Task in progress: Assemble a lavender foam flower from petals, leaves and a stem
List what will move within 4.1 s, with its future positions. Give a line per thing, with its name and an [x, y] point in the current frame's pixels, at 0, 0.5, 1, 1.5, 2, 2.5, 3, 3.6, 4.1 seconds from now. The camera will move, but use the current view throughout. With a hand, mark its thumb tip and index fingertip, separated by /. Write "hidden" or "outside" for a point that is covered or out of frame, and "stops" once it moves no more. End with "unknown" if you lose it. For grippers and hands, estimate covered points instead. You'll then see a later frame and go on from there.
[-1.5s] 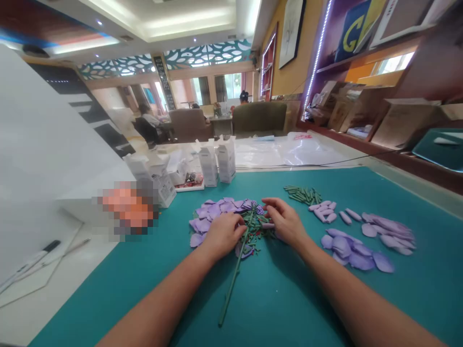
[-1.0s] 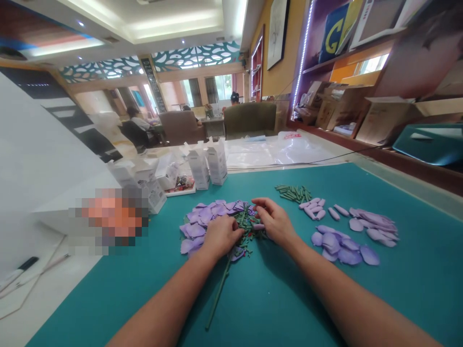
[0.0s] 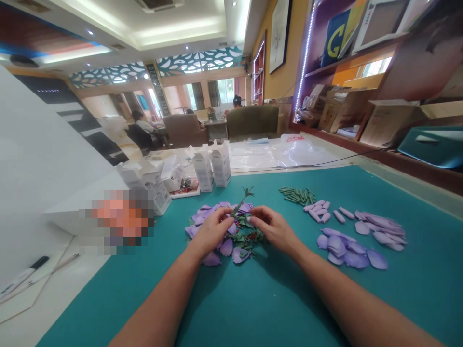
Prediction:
green flower stem with lavender bud: [229, 218] [229, 227] [239, 247] [235, 247] [235, 249] [235, 252] [231, 254] [238, 259] [239, 258]
lavender foam petal: hidden hidden hidden hidden hidden [349, 212] [270, 206] [263, 216] [262, 220]
left hand: [236, 218]/[236, 214] [245, 212]/[238, 221] [246, 221]/[249, 230] [241, 218]/[245, 227] [241, 218]/[245, 227] [239, 220]/[242, 228] [240, 221]/[239, 230] [252, 232]/[248, 240] [253, 233]/[249, 239]
right hand: [250, 217]/[248, 214] [264, 202]/[257, 205] [282, 195]/[276, 195] [366, 209]/[357, 207] [362, 223]/[363, 221] [345, 211]/[348, 213] [269, 203]/[269, 208] [267, 216]/[263, 217] [266, 218]/[262, 219]

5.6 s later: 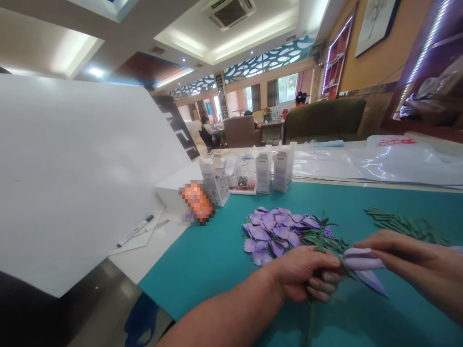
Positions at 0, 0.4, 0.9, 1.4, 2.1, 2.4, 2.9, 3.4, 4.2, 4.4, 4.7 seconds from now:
green flower stem with lavender bud: [315, 280] [315, 277] [316, 276] [314, 275] [314, 276] [318, 270] [315, 265] [316, 266] [312, 280] stops
lavender foam petal: [358, 253] [354, 248] [354, 248] [351, 245] [338, 231] [340, 231] [337, 230] [339, 230] [333, 232] [326, 229] [326, 229]
lavender foam petal: hidden hidden hidden hidden hidden hidden hidden hidden [377, 223] [380, 231] [368, 238]
left hand: [347, 272]/[331, 272] [340, 267]/[334, 270] [344, 268]/[330, 269] [340, 267]/[329, 265] [334, 246]/[326, 255] [338, 245]/[322, 252] [327, 244]/[325, 251] [331, 245]/[326, 252] [324, 244]/[324, 254] [319, 239]/[321, 250] [318, 239]/[322, 249]
right hand: [371, 255]/[356, 256] [369, 249]/[360, 246] [371, 251]/[359, 248] [365, 246]/[358, 243] outside/[449, 217] outside outside outside [377, 236]/[380, 234] [372, 239]/[371, 230] [358, 241]/[372, 248]

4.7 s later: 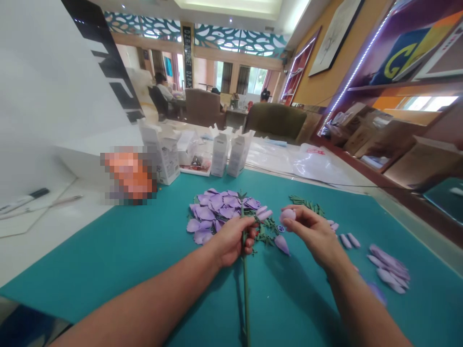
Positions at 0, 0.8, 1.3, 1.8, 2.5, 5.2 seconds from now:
lavender foam petal: [288, 217] [273, 227] [271, 225] [271, 226] [270, 226] [269, 217]
left hand: [255, 219]/[256, 227] [258, 224]/[255, 232] [259, 227]/[256, 234] [260, 229]/[256, 234] [259, 229]/[257, 235] [260, 219]/[255, 229]
right hand: [282, 219]/[289, 224] [272, 229]/[273, 231] [274, 224]/[278, 235] [274, 225]/[277, 235] [274, 224]/[274, 234] [375, 247]/[379, 252]

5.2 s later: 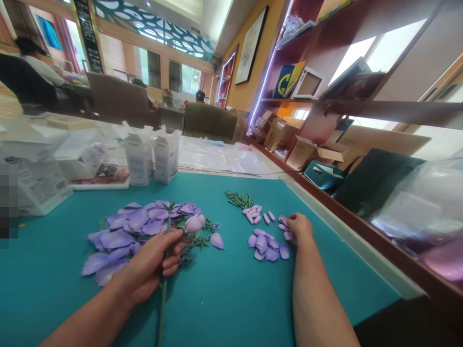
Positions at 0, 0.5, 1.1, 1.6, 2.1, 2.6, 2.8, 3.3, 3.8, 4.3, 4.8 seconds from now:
green flower stem with lavender bud: [166, 265] [164, 270] [165, 277] [163, 276] [163, 277] [164, 277] [165, 276] [164, 278] [165, 274] [167, 272] [172, 270]
lavender foam petal: [195, 224] [194, 224] [189, 218] [186, 219] [187, 220] hidden hidden hidden hidden hidden hidden
lavender foam petal: [284, 221] [283, 208] [209, 222] [195, 228] [194, 229] [194, 230] [194, 229] [194, 229] [196, 228] [197, 229] [201, 231]
right hand: [285, 219]/[287, 221] [284, 207]/[283, 210] [209, 219]/[211, 219] [196, 230]/[203, 233] [197, 229]/[202, 235] [195, 230]/[202, 236] [195, 230]/[202, 237] [194, 233]/[202, 237] [196, 231]/[207, 228] [195, 233]/[206, 227] [189, 238]/[199, 217]

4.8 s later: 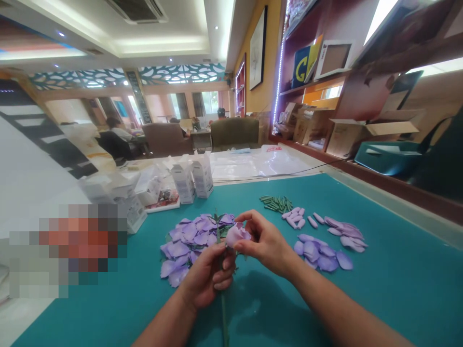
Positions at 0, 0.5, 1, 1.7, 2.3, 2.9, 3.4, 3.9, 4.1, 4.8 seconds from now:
green flower stem with lavender bud: [221, 274] [222, 273] [216, 272] [216, 273] [216, 245] [197, 242] [192, 235] [180, 234] [187, 236] [193, 241]
lavender foam petal: [239, 238] [237, 238] [229, 241] [229, 240] hidden hidden hidden hidden hidden hidden
left hand: [229, 243]/[230, 253] [229, 244]/[230, 253] [218, 244]/[225, 254] [218, 243]/[223, 257] [213, 235]/[219, 228] [204, 225]/[205, 228] [200, 234]/[203, 222] [189, 234]/[197, 227] [192, 241]/[197, 237] [195, 244]/[204, 237]
right hand: [230, 245]/[235, 226] [233, 241]/[237, 228] [247, 222]/[237, 224] [247, 229]/[244, 237] [229, 268]/[235, 265] [246, 223]/[248, 233] [246, 233]/[247, 237] [250, 231]/[247, 233] [242, 232]/[240, 234] [231, 236]/[233, 240]

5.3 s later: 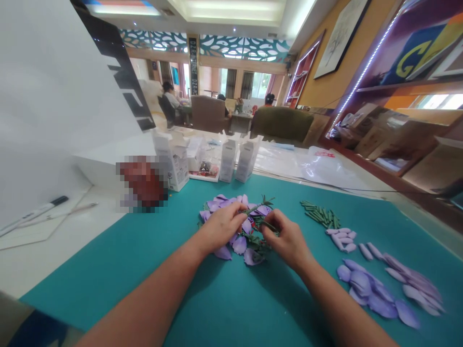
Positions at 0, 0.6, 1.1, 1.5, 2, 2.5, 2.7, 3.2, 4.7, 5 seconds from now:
green flower stem with lavender bud: [239, 216] [239, 215] [241, 217] [237, 219] [238, 219] [240, 220] [238, 215] [230, 205] [231, 210] [235, 213]
small green stem piece: [266, 225] [258, 218] [259, 219] [260, 218] [262, 218] [262, 218] [266, 215] [275, 223] [256, 211] [256, 211]
left hand: [246, 216]/[249, 217] [249, 216]/[249, 217] [253, 221]/[252, 221] [254, 219]/[252, 220] [258, 219]/[253, 212] [257, 219]/[255, 216] [252, 213]/[250, 211] [243, 205]/[240, 205] [243, 209]/[243, 212] [248, 211]/[249, 215]
right hand: [264, 227]/[266, 229] [262, 222]/[256, 220] [264, 223]/[258, 221] [265, 223]/[263, 226] [265, 224]/[265, 227] [265, 222]/[265, 226] [269, 220]/[264, 216] [281, 222]/[274, 223] [263, 223]/[262, 226] [262, 225]/[261, 226]

